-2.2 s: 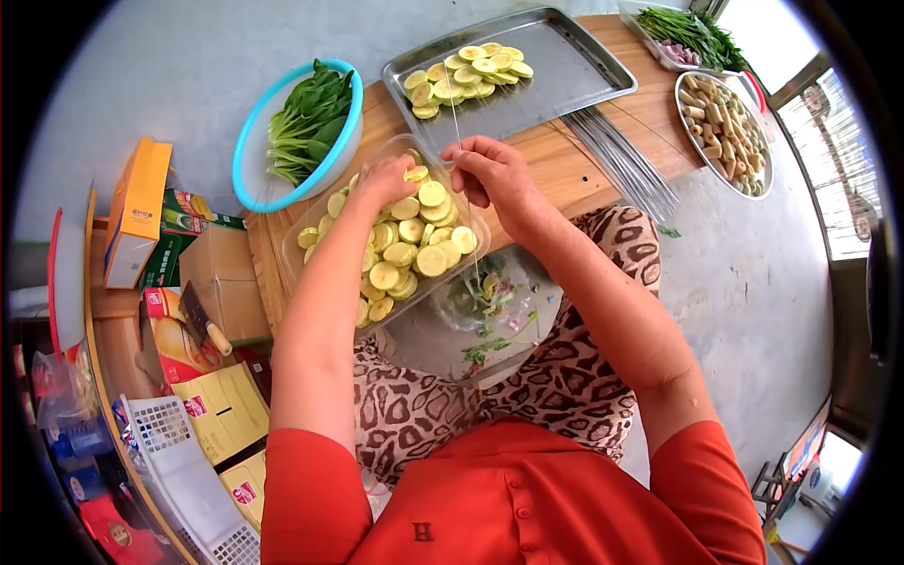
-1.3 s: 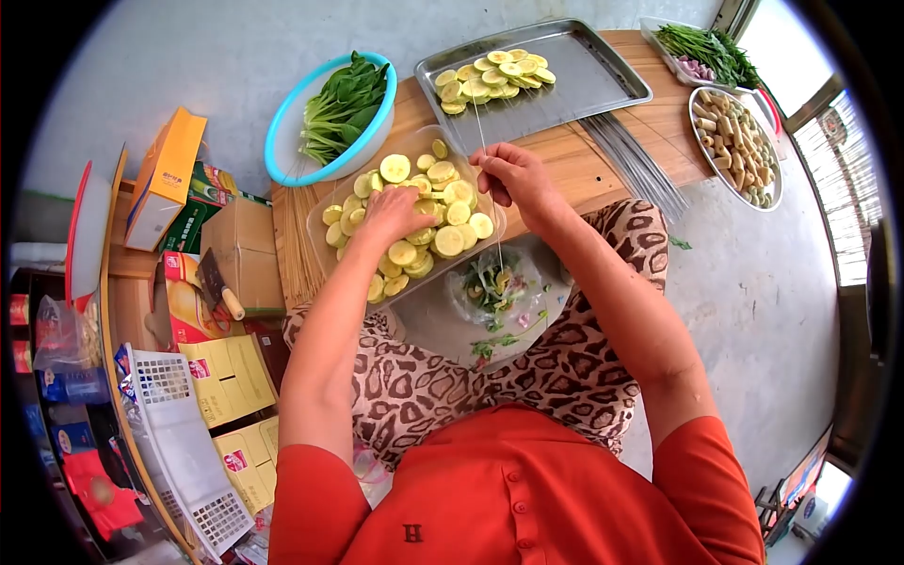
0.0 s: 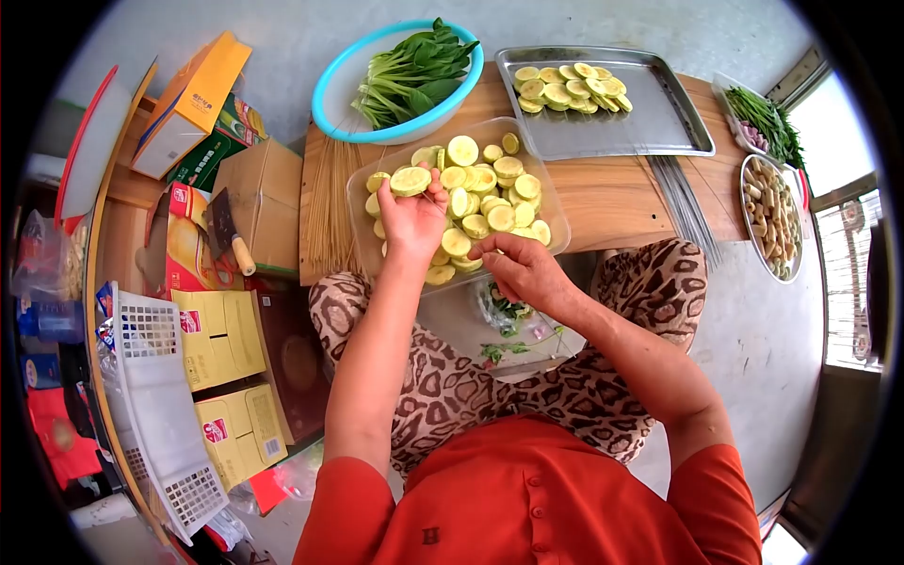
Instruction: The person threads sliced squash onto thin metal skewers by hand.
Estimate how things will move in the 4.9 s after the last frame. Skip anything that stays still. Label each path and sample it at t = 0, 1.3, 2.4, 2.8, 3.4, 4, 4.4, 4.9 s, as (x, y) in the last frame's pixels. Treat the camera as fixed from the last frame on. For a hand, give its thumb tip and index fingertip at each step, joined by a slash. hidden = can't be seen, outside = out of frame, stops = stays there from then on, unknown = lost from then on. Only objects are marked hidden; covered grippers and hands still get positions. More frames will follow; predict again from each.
thin metal skewer: (492, 263) (483, 262) (535, 220) (545, 232) (564, 243) (581, 237) (582, 237) (518, 268)
large round squash slice: (410, 181) (426, 190) (507, 157) (518, 164) (534, 171) (561, 161) (565, 165) (480, 220)
left hand: (390, 176)/(425, 165) (406, 182)/(440, 169) (412, 181)/(440, 192) (734, 500)/(752, 506) (753, 495)/(776, 499) (495, 240)/(504, 227) (509, 239)/(527, 208) (399, 176)/(427, 166)
right hand: (487, 258)/(476, 264) (472, 249)/(458, 255) (523, 189)/(509, 191) (533, 194)/(520, 199) (552, 203)/(536, 207) (575, 194)/(559, 196) (579, 197)/(560, 196) (514, 247)/(498, 256)

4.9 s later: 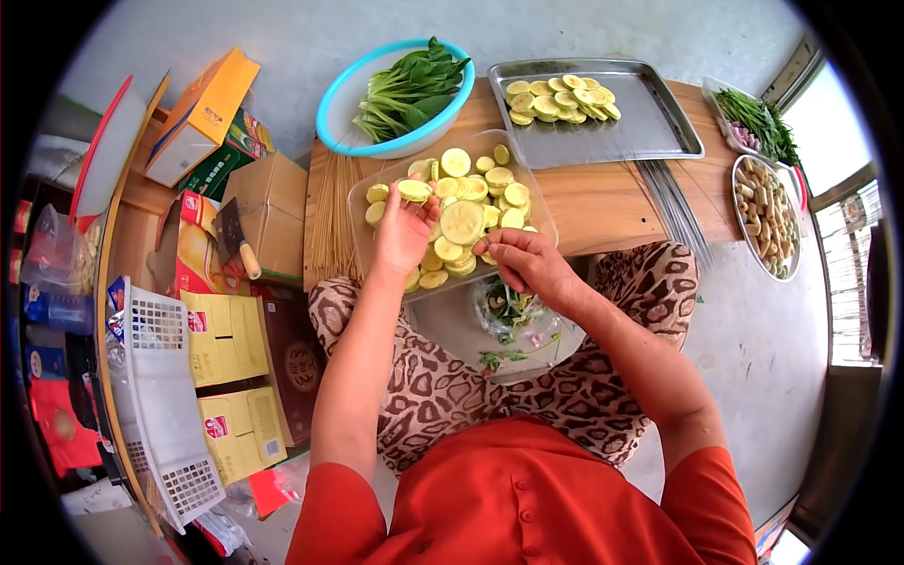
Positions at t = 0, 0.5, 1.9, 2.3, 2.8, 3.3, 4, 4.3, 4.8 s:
thin metal skewer: (499, 266) (485, 260) (464, 255) (460, 257) (455, 256) (453, 254) (458, 240) (517, 178) (572, 122)
large round squash slice: (462, 222) (451, 224) (433, 224) (432, 226) (434, 229) (426, 220) (415, 205) (485, 139) (560, 95)
small round squash slice: (414, 189) (408, 185) (410, 197) (407, 198) (409, 199) (402, 193) (390, 185) (464, 115) hidden
left hand: (391, 185)/(418, 176) (385, 183)/(413, 169) (393, 191)/(418, 173) (390, 191)/(418, 174) (390, 192)/(420, 176) (384, 188)/(411, 175) (390, 186)/(408, 177) (396, 195)/(410, 185) (412, 191)/(434, 184)
right hand: (494, 246)/(480, 255) (482, 248)/(469, 255) (463, 251)/(452, 259) (457, 253)/(451, 263) (450, 249)/(445, 263) (450, 249)/(444, 254) (478, 252)/(476, 246) (534, 193)/(526, 194) (559, 114)/(558, 120)

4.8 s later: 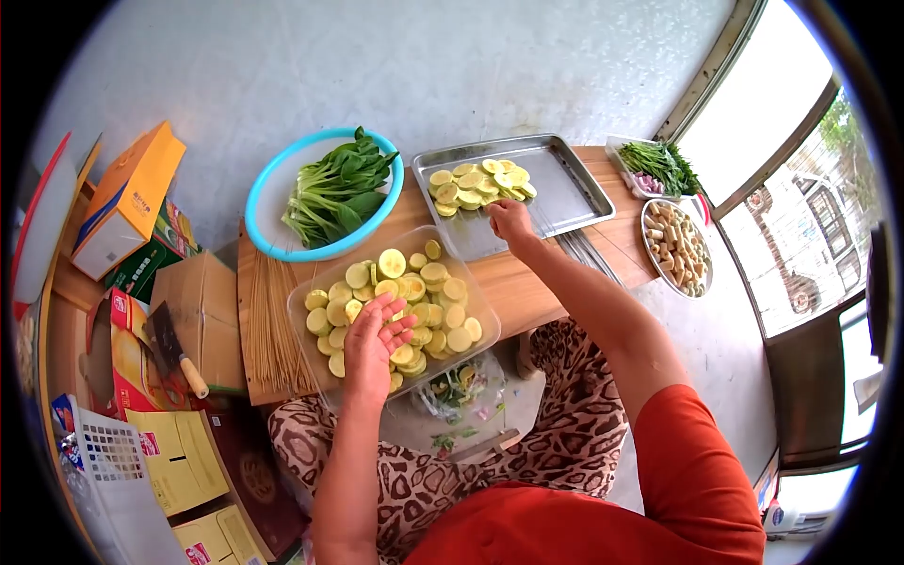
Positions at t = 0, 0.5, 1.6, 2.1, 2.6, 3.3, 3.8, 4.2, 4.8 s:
thin metal skewer: hidden hidden hidden hidden (619, 297) (444, 381) (463, 337) (479, 338) (480, 344)
left hand: (375, 309)/(389, 296) (392, 311)/(410, 304) (405, 317)/(416, 313) (403, 319)/(415, 314) (391, 319)/(405, 311) (424, 340)/(438, 342) (357, 328)/(357, 323) (394, 327)/(389, 309) (355, 347)/(346, 338)
right hand: (489, 206)/(487, 211) (484, 227)/(481, 231) (604, 290)/(605, 287) (613, 291)/(609, 291) (631, 308)/(630, 314) (448, 392)/(447, 396) (458, 320)/(449, 330) (474, 323)/(466, 332) (473, 327)/(463, 337)

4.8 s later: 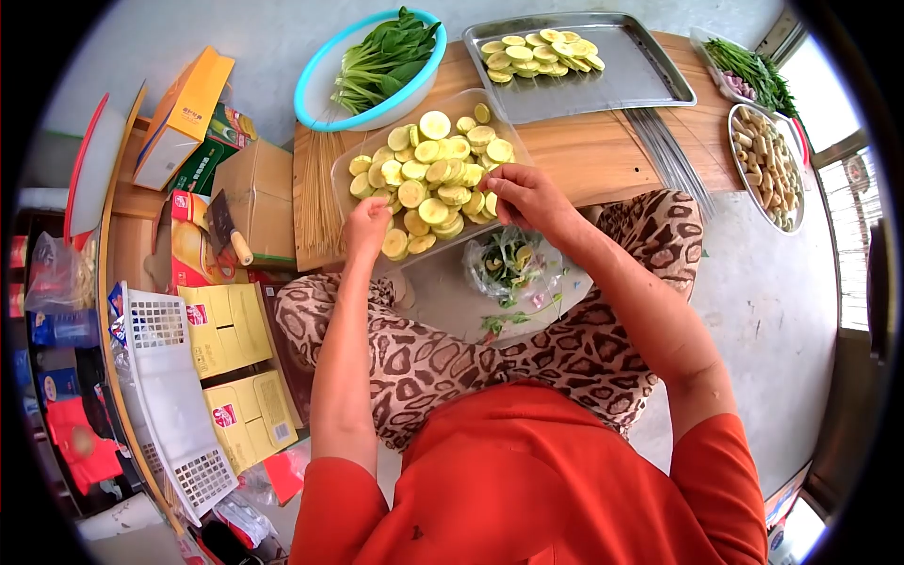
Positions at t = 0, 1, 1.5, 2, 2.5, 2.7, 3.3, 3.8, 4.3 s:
thin metal skewer: (500, 201) (493, 259) (478, 259) (475, 259) (475, 259) (472, 258) (465, 251) (450, 252) (457, 249)
large pale squash slice: hidden (379, 181) (395, 181) (396, 180) (401, 181) (402, 181) (403, 181) (389, 184) (405, 186)
left hand: (387, 207)/(381, 199) (350, 175)/(390, 167) (366, 175)/(408, 161) (369, 173)/(410, 157) (377, 173)/(414, 160) (381, 173)/(416, 159) (381, 171)/(420, 160) (372, 176)/(404, 160) (383, 177)/(418, 167)
right hand: (491, 179)/(482, 191) (464, 229)/(457, 241) (451, 234)/(445, 248) (448, 234)/(441, 247) (445, 233)/(437, 244) (441, 232)/(436, 244) (436, 220)/(430, 232) (428, 228)/(417, 238) (429, 214)/(420, 226)

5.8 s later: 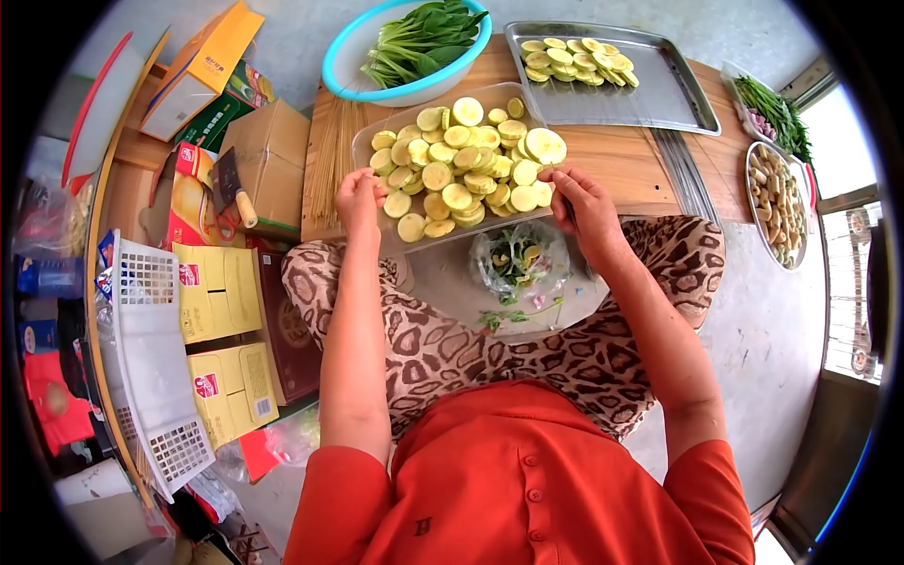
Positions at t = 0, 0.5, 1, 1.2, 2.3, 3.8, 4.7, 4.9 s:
thin metal skewer: (568, 226) (559, 238) (514, 252) (501, 258) (490, 249) (487, 245) (469, 238) (453, 225)
large pale squash slice: (545, 145) (534, 159) (476, 203) (460, 216) (453, 212) (449, 207) (427, 192) (400, 183)
small yellow squash slice: hidden hidden (394, 170) (391, 170) (399, 166) (412, 165) (402, 159) (370, 157)
left hand: (367, 174)/(370, 171) (437, 203)/(427, 197) (383, 158)/(400, 156) (380, 159)/(398, 155) (383, 158)/(401, 145) (396, 159)/(418, 145) (378, 153)/(407, 131) (349, 154)/(368, 130)
right hand: (558, 176)/(542, 183) (549, 188)/(534, 197) (504, 229)/(493, 242) (486, 240)/(479, 256) (476, 235)/(471, 251) (471, 232)/(465, 246) (454, 227)/(456, 239) (460, 234)/(455, 236)

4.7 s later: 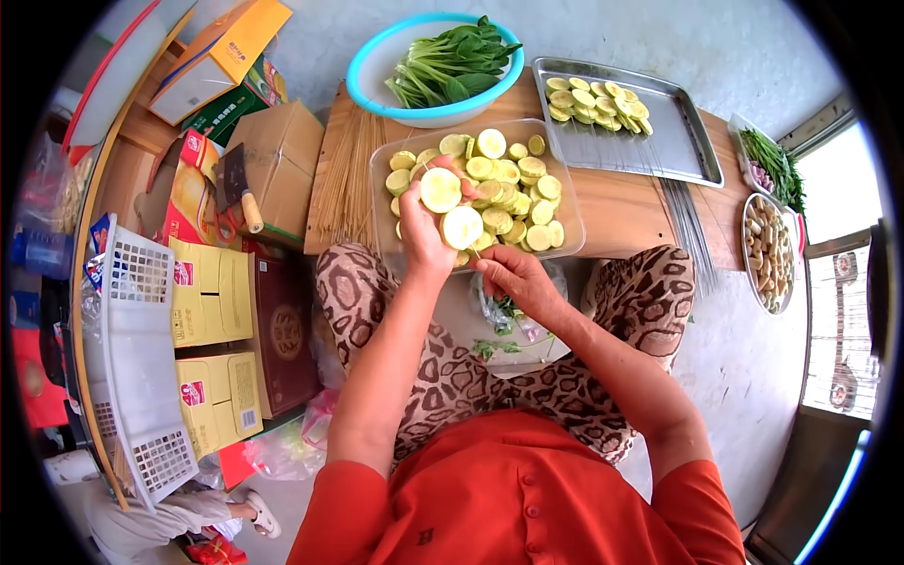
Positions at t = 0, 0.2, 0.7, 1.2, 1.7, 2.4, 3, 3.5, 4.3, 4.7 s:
thin metal skewer: (494, 275) (479, 260) (472, 261) (485, 263) (596, 166) (612, 133) hidden hidden hidden hidden
large pale squash slice: (460, 226) (432, 212) (432, 209) (439, 206) (573, 114) (601, 98) hidden hidden hidden hidden
small yellow squash slice: (439, 189) (404, 181) (406, 177) (412, 174) (559, 91) (593, 81) hidden hidden hidden hidden
thin metal skewer: hidden hidden hidden hidden hidden hidden hidden hidden (650, 261) (514, 286)
left hand: (418, 180)/(449, 162) (382, 175)/(406, 152) (383, 172)/(412, 155) (391, 169)/(423, 155) (431, 179)/(461, 174) (466, 176)/(493, 181) (478, 186)/(500, 192) (490, 192)/(506, 198) (478, 183)/(495, 183) (453, 192)/(476, 193)
right hand: (481, 263)/(480, 274) (485, 271)/(479, 272) (485, 276)/(478, 276) (489, 271)/(481, 273) (601, 164)/(593, 170) (612, 135)/(611, 138) (682, 205)/(682, 206) (689, 247)/(690, 246) (660, 267)/(655, 270) (526, 308)/(523, 308)

